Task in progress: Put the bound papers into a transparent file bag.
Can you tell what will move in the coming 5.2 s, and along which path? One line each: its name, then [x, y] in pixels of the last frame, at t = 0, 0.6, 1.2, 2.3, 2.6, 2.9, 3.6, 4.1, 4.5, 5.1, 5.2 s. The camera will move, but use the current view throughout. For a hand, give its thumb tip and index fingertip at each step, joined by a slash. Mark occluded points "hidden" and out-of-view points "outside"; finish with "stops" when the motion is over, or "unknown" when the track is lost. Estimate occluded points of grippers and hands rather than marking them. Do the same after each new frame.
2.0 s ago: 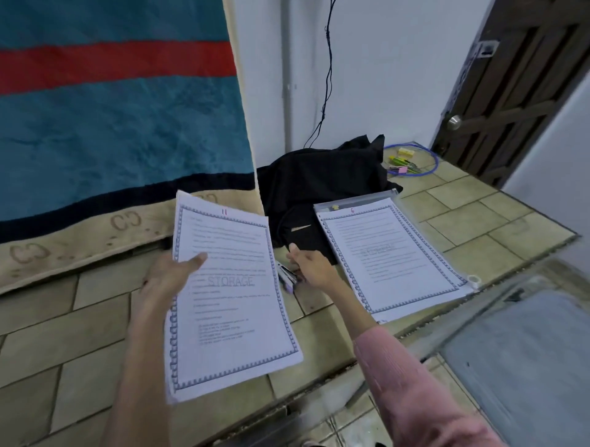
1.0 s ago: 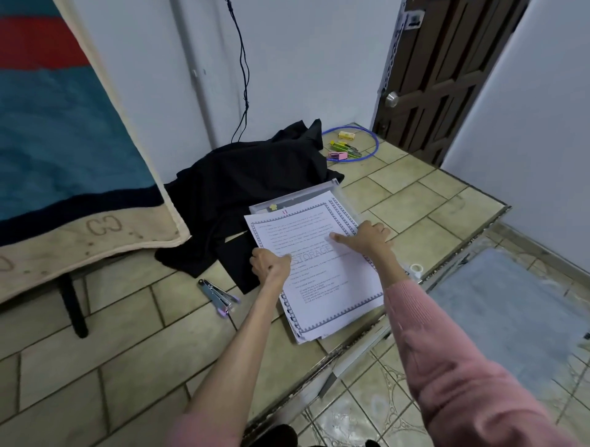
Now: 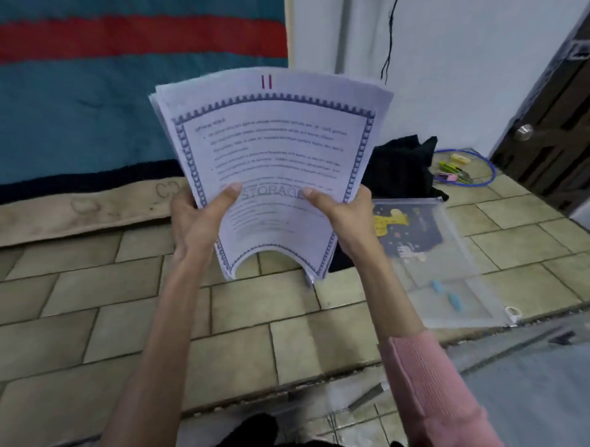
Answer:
bound white printed papers marked 11: [272, 175] [206, 228] [235, 293] stops
transparent giraffe zip file bag: [431, 260] [431, 260] [431, 260] [355, 235] [171, 282] [113, 319] [96, 326] [97, 330] [119, 330] [141, 253] [151, 256]
left hand: [241, 185]/[233, 174] [201, 260]/[187, 253] [208, 290]/[165, 275] [309, 220]/[301, 219] [119, 278]/[114, 284] [46, 327]/[33, 309] [168, 273]/[172, 274] [171, 272]/[172, 279] [163, 241]/[166, 243] [163, 182]/[168, 180] [169, 185]/[172, 185]
right hand: [304, 193]/[309, 178] [241, 256]/[253, 236] [270, 283]/[278, 273] [407, 250]/[411, 255] [244, 276]/[250, 274] [197, 299]/[185, 302] [195, 295]/[177, 294] [181, 312]/[175, 309] [176, 254]/[171, 257] [247, 151]/[245, 158] [256, 166]/[256, 164]

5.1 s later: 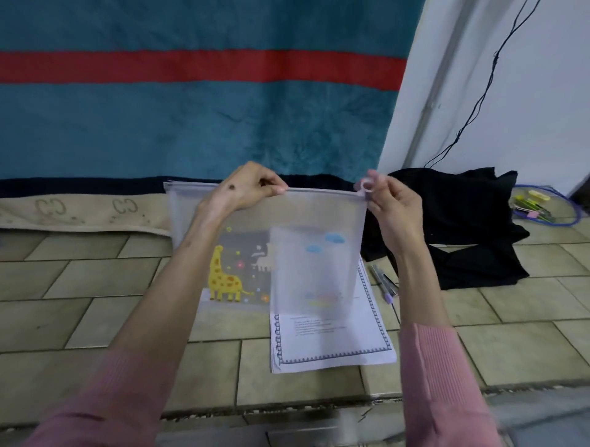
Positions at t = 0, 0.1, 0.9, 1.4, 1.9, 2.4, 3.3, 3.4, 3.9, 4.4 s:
transparent giraffe zip file bag: [269, 249] [275, 253] [271, 275] [243, 327] [233, 320] [219, 328] [207, 322] stops
left hand: [284, 189]/[286, 187] [289, 192]/[289, 192] [296, 211]/[303, 210] [292, 258]/[260, 256] [266, 270]/[266, 274] [249, 278]/[246, 271] [253, 282]/[248, 275] [253, 281]/[251, 277] stops
right hand: [379, 169]/[365, 175] [377, 184]/[372, 182] [367, 214]/[356, 220] [323, 293]/[310, 289] [298, 299]/[287, 289] [269, 283]/[255, 287] [265, 293]/[254, 290] [264, 297]/[253, 291] [265, 289]/[254, 294] [263, 300]/[258, 298]

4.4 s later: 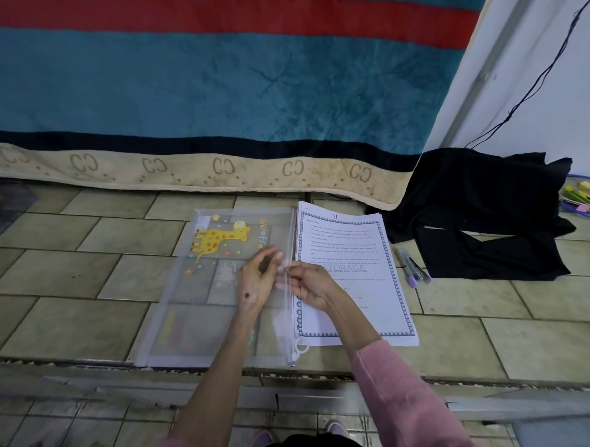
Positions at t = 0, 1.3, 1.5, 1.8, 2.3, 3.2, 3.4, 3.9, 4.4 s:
transparent giraffe zip file bag: [228, 286] [225, 285] [226, 286] [228, 291] [292, 249] [307, 229] [318, 228] [334, 227] [310, 216]
left hand: [279, 253]/[278, 246] [283, 255]/[280, 247] [281, 252]/[278, 246] [273, 254]/[273, 245] [323, 169]/[309, 163] [418, 154]/[412, 153] [373, 150]/[366, 148] [234, 162]/[228, 157] [318, 146]/[322, 151]
right hand: [285, 271]/[280, 269] [284, 271]/[281, 262] [285, 270]/[277, 263] [302, 323]/[288, 288] [361, 165]/[334, 141] [413, 169]/[413, 161] [428, 167]/[429, 162] [446, 163]/[446, 158] [431, 131]/[437, 129]

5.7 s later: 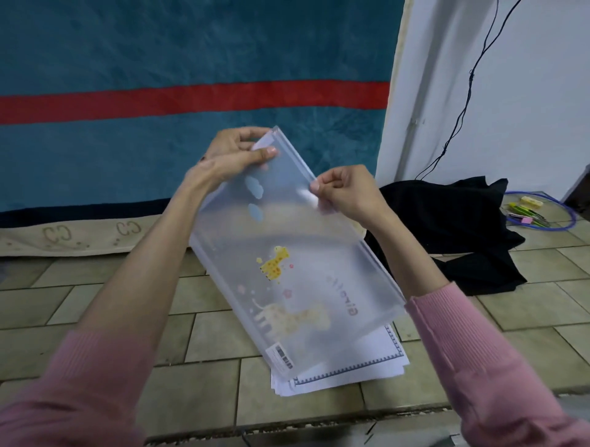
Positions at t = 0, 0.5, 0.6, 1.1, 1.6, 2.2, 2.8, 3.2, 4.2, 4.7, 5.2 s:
bound white printed papers marked 11: [335, 332] [335, 332] [335, 332] [335, 332] [335, 332] [335, 332] [335, 332] [335, 332] [325, 315] [324, 315] [330, 315]
transparent giraffe zip file bag: [290, 258] [265, 222] [265, 229] [276, 244] [271, 254] [283, 245] [277, 249] [256, 239] [243, 325] [240, 327] [235, 326]
left hand: [276, 150]/[277, 144] [179, 157]/[182, 167] [178, 179]/[183, 186] [182, 192]/[172, 179] [368, 167]/[361, 175] [177, 184]/[170, 194] [277, 207]/[282, 198] [284, 198]/[286, 198] [290, 301]/[287, 287] [286, 302]/[283, 286] [282, 304]/[279, 288]
right hand: [310, 186]/[314, 192] [352, 176]/[374, 159] [353, 190]/[356, 184] [357, 195]/[352, 195] [364, 193]/[356, 191] [368, 194]/[362, 191] [379, 193]/[387, 193] [298, 175]/[261, 203] [369, 297]/[394, 296] [378, 291]/[379, 288] [344, 285]/[360, 280]

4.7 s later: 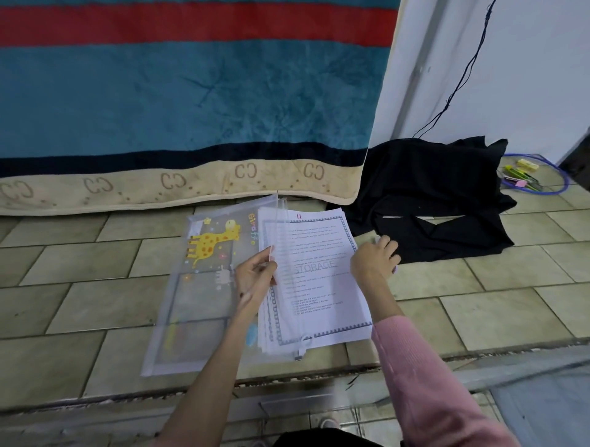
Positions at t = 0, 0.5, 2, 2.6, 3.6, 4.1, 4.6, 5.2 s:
bound white printed papers marked 11: [312, 277] [318, 276] [300, 273] [294, 279] [267, 292] [270, 287] [250, 261] [289, 225]
transparent giraffe zip file bag: [226, 288] [221, 286] [177, 303] [174, 305] [213, 299] [237, 293] [251, 261] [290, 220]
left hand: [273, 263]/[270, 247] [269, 266]/[266, 249] [228, 295]/[231, 270] [219, 291]/[233, 263] [270, 285]/[272, 267] [188, 269]/[169, 279] [201, 261]/[203, 269] [191, 188]/[154, 171]
right hand: [367, 253]/[368, 250] [333, 247]/[350, 242] [320, 272]/[317, 272] [316, 274]/[317, 269] [287, 271]/[284, 272] [316, 252]/[295, 268] [275, 234]/[277, 232] [292, 198]/[300, 197]

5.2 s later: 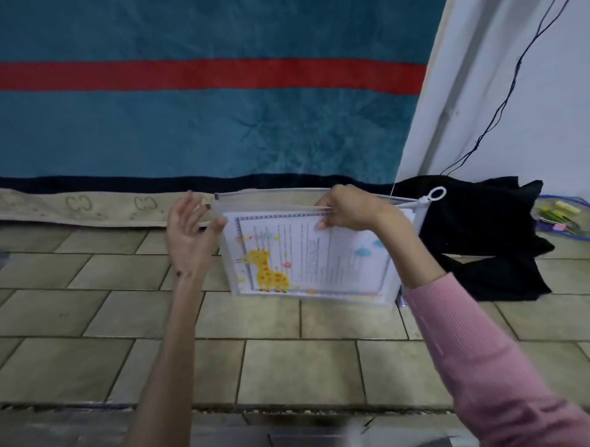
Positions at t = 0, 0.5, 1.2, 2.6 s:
bound white printed papers marked 11: [313, 253] [312, 252] [295, 250] [303, 304]
transparent giraffe zip file bag: [315, 249] [312, 249] [300, 248] [301, 302]
left hand: [228, 213]/[197, 196] [240, 196]/[235, 192] [462, 194]/[448, 178] [241, 266]/[222, 253]
right hand: [318, 228]/[326, 227] [426, 204]/[405, 204] [416, 207]/[408, 202] [372, 272]/[377, 257]

